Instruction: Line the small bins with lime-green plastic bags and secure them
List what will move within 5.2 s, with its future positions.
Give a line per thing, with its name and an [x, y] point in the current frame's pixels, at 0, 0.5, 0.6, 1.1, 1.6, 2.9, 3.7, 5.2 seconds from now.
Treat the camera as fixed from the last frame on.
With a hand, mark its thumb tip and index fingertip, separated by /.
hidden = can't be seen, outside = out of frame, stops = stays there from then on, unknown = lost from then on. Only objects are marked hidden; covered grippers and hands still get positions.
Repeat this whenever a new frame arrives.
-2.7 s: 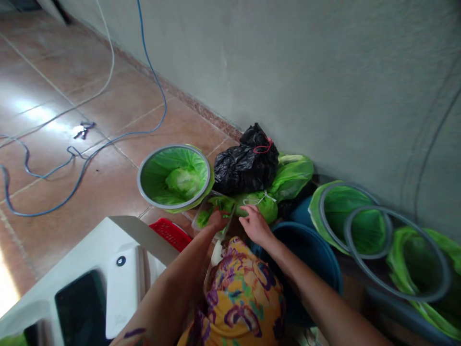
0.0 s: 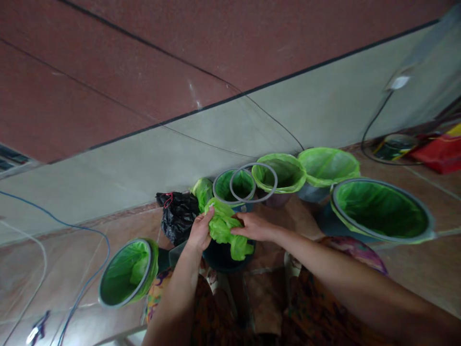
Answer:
lime-green plastic bag: [226, 228] [229, 210] [231, 213] [243, 209] [236, 239] [235, 229] [225, 240] [241, 248]
left hand: [217, 207]/[222, 211] [198, 228]/[198, 222] [189, 230]/[189, 227] [171, 234]/[169, 234] [222, 227]/[229, 210] [210, 223]/[209, 224] [178, 232]/[180, 228] [201, 226]/[203, 226]
right hand: [232, 233]/[229, 225] [252, 186]/[253, 190] [260, 181]/[261, 185] [283, 178]/[284, 175] [234, 235]/[223, 226] [262, 205]/[258, 203] [260, 244]/[257, 237] [233, 232]/[228, 215]

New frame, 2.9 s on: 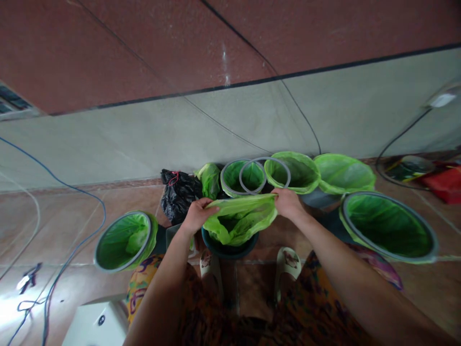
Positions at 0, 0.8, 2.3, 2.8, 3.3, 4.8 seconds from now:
lime-green plastic bag: [240, 218] [227, 227] [242, 238] [232, 235] [228, 237] [213, 221]
left hand: [219, 208]/[216, 208] [183, 211]/[184, 208] [206, 209]/[208, 210] [194, 222]/[197, 220] [193, 213]/[194, 212] [179, 205]/[176, 207]
right hand: [273, 199]/[268, 197] [265, 236]/[262, 229] [238, 221]/[235, 203] [248, 214]/[248, 215] unknown

